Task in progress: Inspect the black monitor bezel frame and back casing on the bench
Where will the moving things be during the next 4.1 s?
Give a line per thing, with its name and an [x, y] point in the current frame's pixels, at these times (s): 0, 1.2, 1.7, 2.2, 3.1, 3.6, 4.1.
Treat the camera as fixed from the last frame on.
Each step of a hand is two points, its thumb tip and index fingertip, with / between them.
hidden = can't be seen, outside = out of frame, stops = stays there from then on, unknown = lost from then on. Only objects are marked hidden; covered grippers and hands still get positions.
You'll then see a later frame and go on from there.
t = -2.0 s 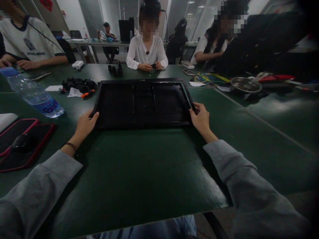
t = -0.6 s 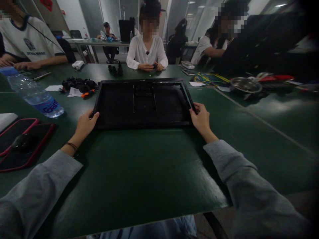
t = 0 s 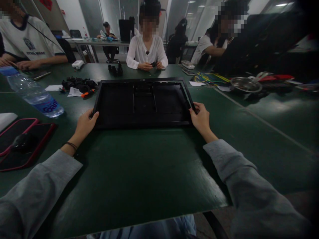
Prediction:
black monitor bezel frame: [144, 103] [143, 97] [144, 103] [144, 104] [143, 110] [143, 112] [179, 106]
black monitor back casing: [144, 105] [144, 105] [144, 105] [144, 105] [144, 110] [144, 112] [179, 106]
right hand: [190, 110]/[192, 104] [194, 108]/[196, 100] [192, 111]/[193, 103] [191, 112]/[193, 105] [190, 122]/[194, 113] [189, 118]/[192, 107] [216, 122]/[227, 115]

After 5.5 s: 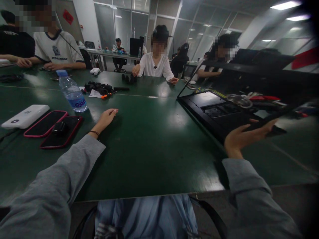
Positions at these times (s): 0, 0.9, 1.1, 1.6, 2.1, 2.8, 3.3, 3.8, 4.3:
black monitor bezel frame: hidden [158, 92] [154, 95] [152, 109] [151, 111] stops
left hand: [116, 110]/[118, 110] [117, 106]/[117, 109] [117, 108]/[116, 109] [116, 112]/[114, 112] [116, 115]/[115, 116] stops

